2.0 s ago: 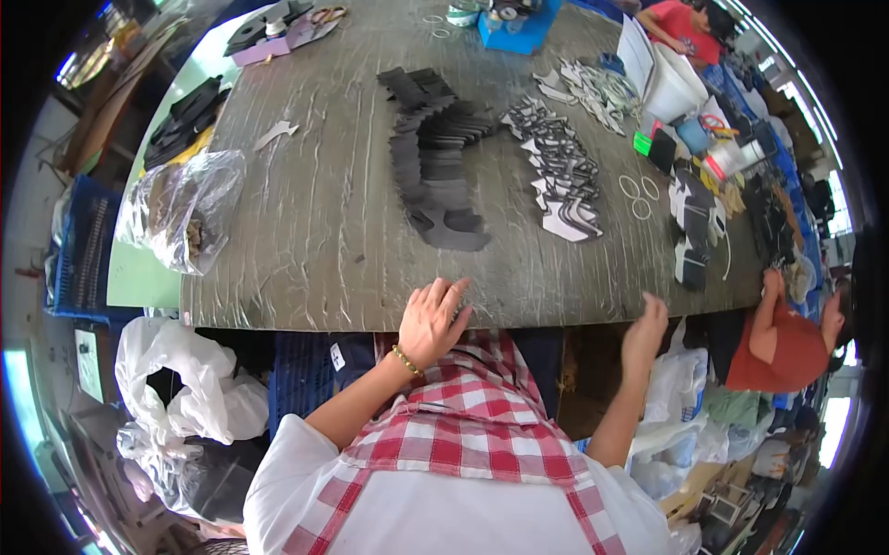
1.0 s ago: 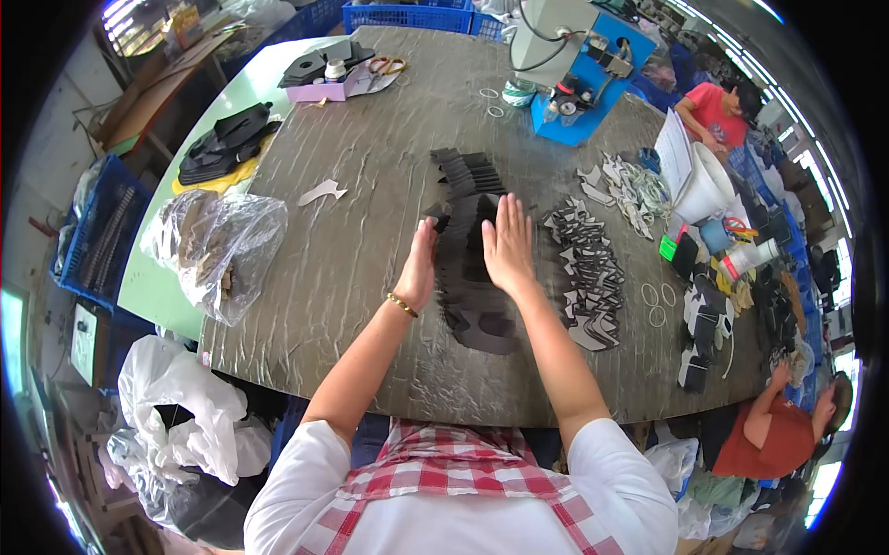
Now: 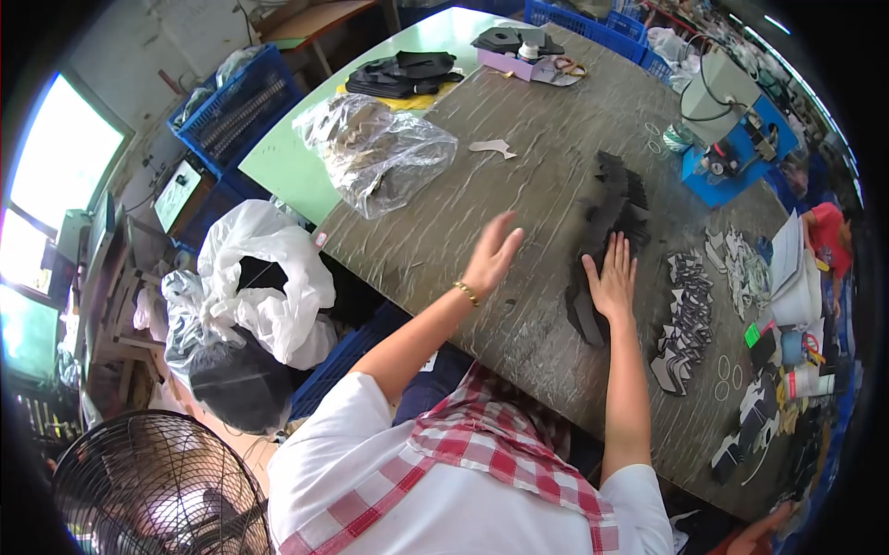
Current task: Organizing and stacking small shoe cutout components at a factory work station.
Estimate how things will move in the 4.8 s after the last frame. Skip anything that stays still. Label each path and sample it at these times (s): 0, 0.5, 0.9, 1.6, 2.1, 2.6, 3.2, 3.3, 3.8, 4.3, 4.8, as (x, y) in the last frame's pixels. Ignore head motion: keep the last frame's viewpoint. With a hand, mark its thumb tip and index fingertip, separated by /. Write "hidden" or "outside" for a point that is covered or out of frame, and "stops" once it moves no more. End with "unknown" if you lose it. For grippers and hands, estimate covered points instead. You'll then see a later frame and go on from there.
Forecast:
single pale cutout: (492, 147) (492, 147) (486, 178) (509, 204) stops
large bundle of beige cutouts: (382, 183) (382, 183) (382, 183) (409, 180) (466, 231) (472, 246) (461, 264) (464, 264) (465, 266) (468, 267) (490, 268)
left hand: (520, 236)/(513, 214) (377, 199)/(379, 183) (356, 196)/(358, 158) (366, 215)/(360, 174) (455, 285)/(450, 193) (468, 289)/(445, 203) (486, 247)/(466, 234) (500, 250)/(472, 231) (502, 271)/(468, 236) (493, 263)/(467, 225) (493, 288)/(483, 236)
right hand: (583, 260)/(615, 236) (558, 217)/(581, 188) (481, 184)/(490, 172) (422, 202)/(433, 165) (493, 262)/(499, 199) (483, 274)/(488, 258) (474, 274)/(475, 264) (479, 273)/(481, 267) (484, 288)/(485, 279) (461, 324)/(462, 310) (461, 320)/(459, 310)

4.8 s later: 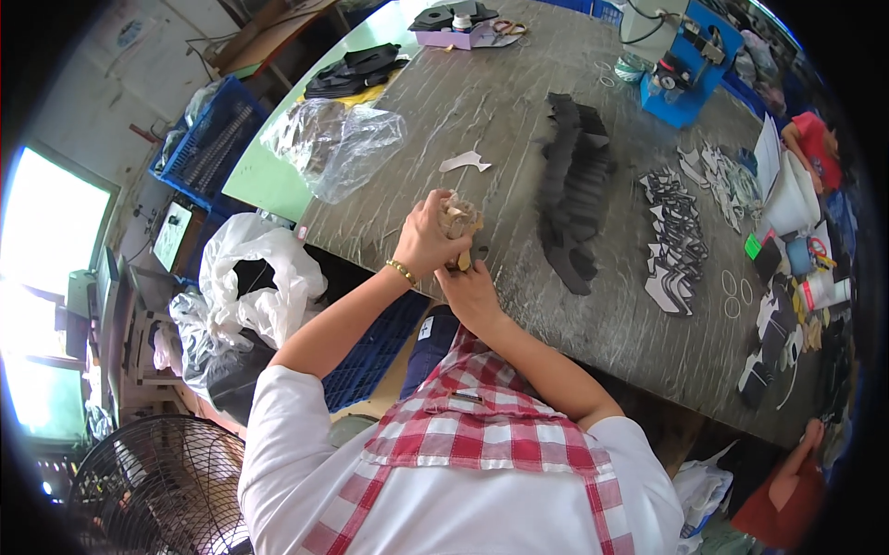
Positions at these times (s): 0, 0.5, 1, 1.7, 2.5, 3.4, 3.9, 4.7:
large bundle of beige cutouts: (457, 222) (441, 200) (409, 217) (407, 204) (413, 203) stops
small stack of beige cutouts: hidden hidden hidden hidden (437, 240) (535, 311) (541, 324) (563, 363)
left hand: (466, 242)/(446, 195) (426, 181)/(437, 178) (417, 219)/(417, 172) (424, 241)/(378, 187) (407, 228)/(407, 197) (549, 327)/(551, 312) (552, 332)/(559, 326) (573, 374)/(581, 371)
right hand: (446, 281)/(441, 271) (478, 273)/(471, 260) (720, 300)/(721, 300) (439, 234)/(426, 190) (456, 239)/(447, 226) (569, 315)/(585, 295) (530, 360)/(554, 312) (594, 364)/(594, 355)

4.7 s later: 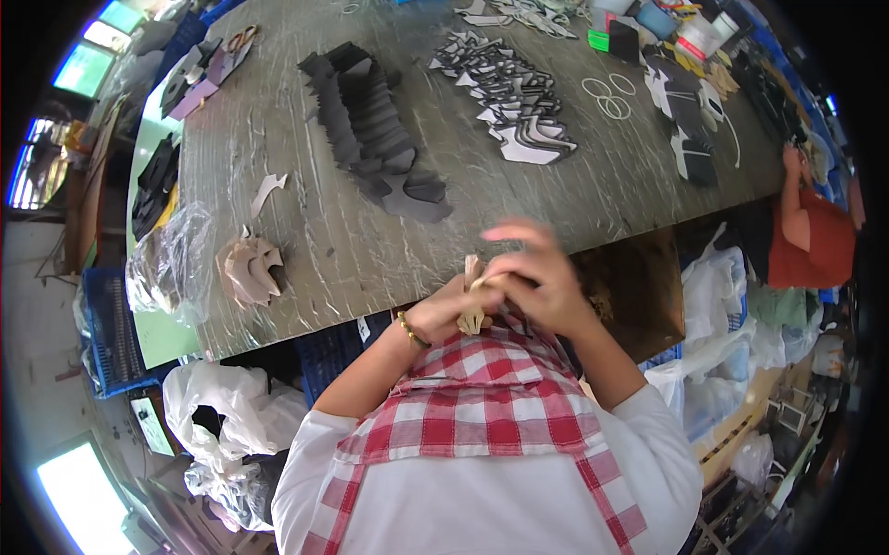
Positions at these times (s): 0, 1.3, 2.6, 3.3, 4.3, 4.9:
small stack of beige cutouts: (474, 294) (411, 286) (438, 290) (454, 279) (444, 281) (458, 299)
pale adhesive cutout: hidden hidden hidden (475, 251) (479, 261) (507, 233)
left hand: (492, 295)/(504, 281) (429, 290)/(432, 278) (461, 283)/(469, 281) (484, 267)/(475, 258) (468, 264)/(459, 279) (463, 292)/(448, 257)
right hand: (498, 277)/(492, 268) (457, 260)/(450, 226) (459, 274)/(461, 269) (489, 259)/(492, 251) (532, 277)/(543, 259) (543, 248)/(548, 244)

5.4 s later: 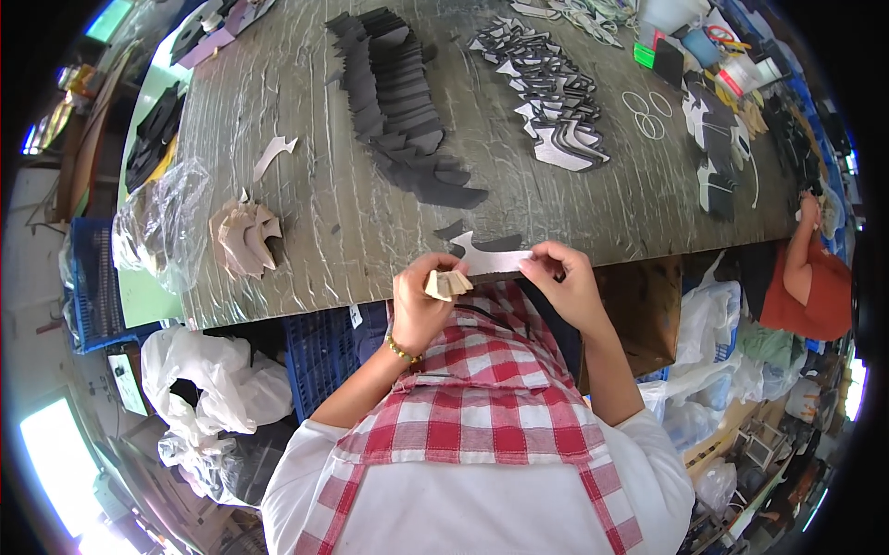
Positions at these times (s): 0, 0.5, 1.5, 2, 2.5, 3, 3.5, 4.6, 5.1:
small stack of beige cutouts: (447, 283) (460, 274) (428, 255) (435, 253) (459, 277) (455, 275) (455, 270) (440, 282) (460, 276)
black shoe cutout: (479, 240) (477, 247) (557, 186) (572, 176) stops
pale adhesive cutout: (489, 258) (480, 251) (555, 183) (572, 173) stops
black shoe cutout: (456, 197) (456, 197) (456, 197) (456, 197) (456, 197) (456, 197) (456, 197) (456, 197) (478, 251)
pale adhesive cutout: hidden hidden hidden (471, 241) (492, 264) (505, 272) (492, 251) (492, 260) (481, 256)
left hand: (465, 271)/(458, 268) (449, 274)/(448, 260) (444, 257)/(441, 239) (477, 257)/(470, 250) (491, 269)/(484, 261) (486, 273)/(489, 274) (476, 260)/(469, 266) (463, 272)/(458, 271) (449, 280)/(449, 262)
right hand: (522, 268)/(528, 269) (508, 253)/(517, 254) (578, 195)/(579, 187) (482, 248)/(485, 240) (505, 268)/(507, 258) (551, 271)/(553, 277) (525, 281)/(543, 267) (516, 271)/(521, 275) (504, 266)/(518, 268)

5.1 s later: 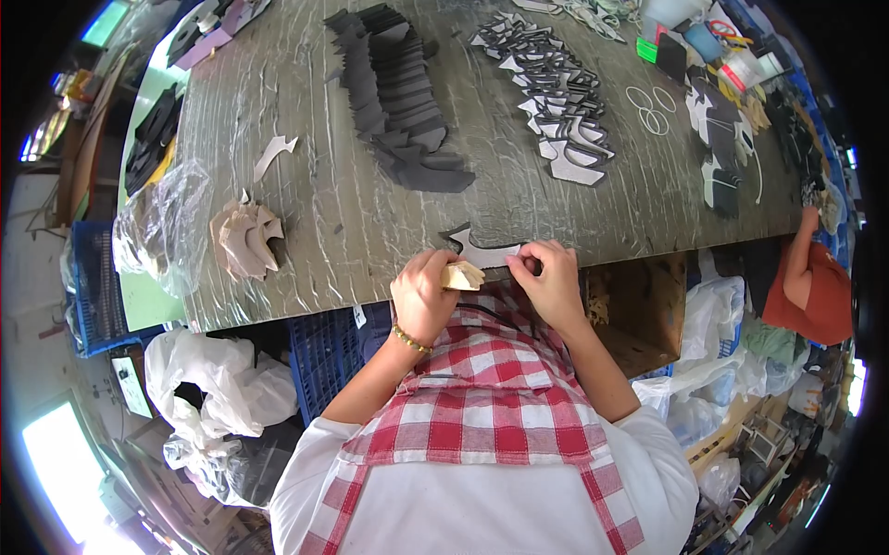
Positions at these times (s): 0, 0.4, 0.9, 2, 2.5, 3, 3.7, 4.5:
small stack of beige cutouts: (464, 275) (467, 271) (444, 255) (497, 235) (459, 224) (461, 271) (450, 289) (460, 273)
black shoe cutout: (482, 250) (483, 248) (563, 183) (570, 178) stops
pale adhesive cutout: (485, 254) (485, 250) (562, 179) (570, 175) stops
black shoe cutout: (443, 180) (443, 180) (443, 180) (443, 180) (443, 180) (443, 180) (470, 243) (481, 249)
pale adhesive cutout: hidden hidden hidden (558, 237) (527, 222) (493, 250) (512, 245) (486, 254)
left hand: (453, 279)/(453, 261) (453, 271)/(454, 242) (463, 252)/(473, 245) (538, 231)/(532, 222) (491, 214)/(484, 218) (480, 261)/(473, 260) (486, 285)/(476, 263) (464, 267)/(453, 263)
right hand: (508, 263)/(522, 266) (508, 256)/(519, 243) (557, 191)/(570, 174) (542, 256)/(549, 256) (634, 284)/(649, 285) (495, 283)/(495, 268) (542, 255)/(543, 258) (508, 262)/(519, 268)

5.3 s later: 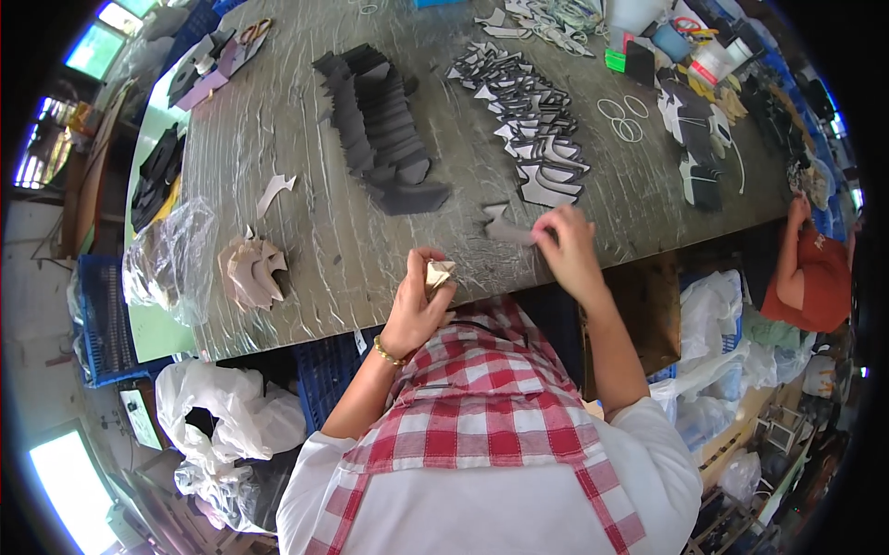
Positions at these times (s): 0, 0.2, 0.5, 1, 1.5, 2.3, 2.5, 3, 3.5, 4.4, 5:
small stack of beige cutouts: (439, 273) (438, 280) (440, 282) (447, 297) (440, 286) (453, 293) (451, 311) (438, 295) (435, 302) (451, 300) (426, 279)
black shoe cutout: (510, 230) (547, 196) (554, 199) (554, 199) (554, 199) (554, 199) (554, 199) (554, 199) (554, 199) (554, 199) hidden
pale adhesive cutout: (510, 228) (547, 193) (554, 196) (554, 196) (554, 196) (554, 196) (554, 196) (554, 196) (554, 196) (554, 196) hidden
black shoe cutout: (418, 201) (418, 201) (418, 201) (418, 201) (418, 201) (439, 240) (449, 267) (462, 267) (462, 268) (464, 272) (553, 197)
pale adhesive cutout: hidden hidden (469, 271) (486, 280) (492, 267) (508, 235) (492, 257) (468, 275) (467, 277) (466, 274) (553, 194)
yellow backing paper: hidden hidden hidden (491, 276) (627, 316) hidden hidden hidden hidden hidden hidden
left hand: (446, 286)/(440, 252) (460, 276)/(466, 269) (465, 278)/(464, 276) (486, 287)/(481, 283) (471, 277)/(464, 283) (445, 286)/(440, 252) (470, 301)/(462, 282) (441, 282)/(435, 277) (442, 287)/(434, 285) (440, 292)/(438, 267) (440, 275)/(442, 263)
right hand: (534, 237)/(541, 231) (556, 197)/(565, 185) (485, 272)/(484, 266) (498, 292)/(503, 285) (639, 297)/(648, 292) (539, 244)/(544, 243) (526, 262)/(527, 263) (495, 278)/(503, 277) (494, 281)/(504, 287) (489, 275)/(503, 264) (561, 202)/(569, 194)

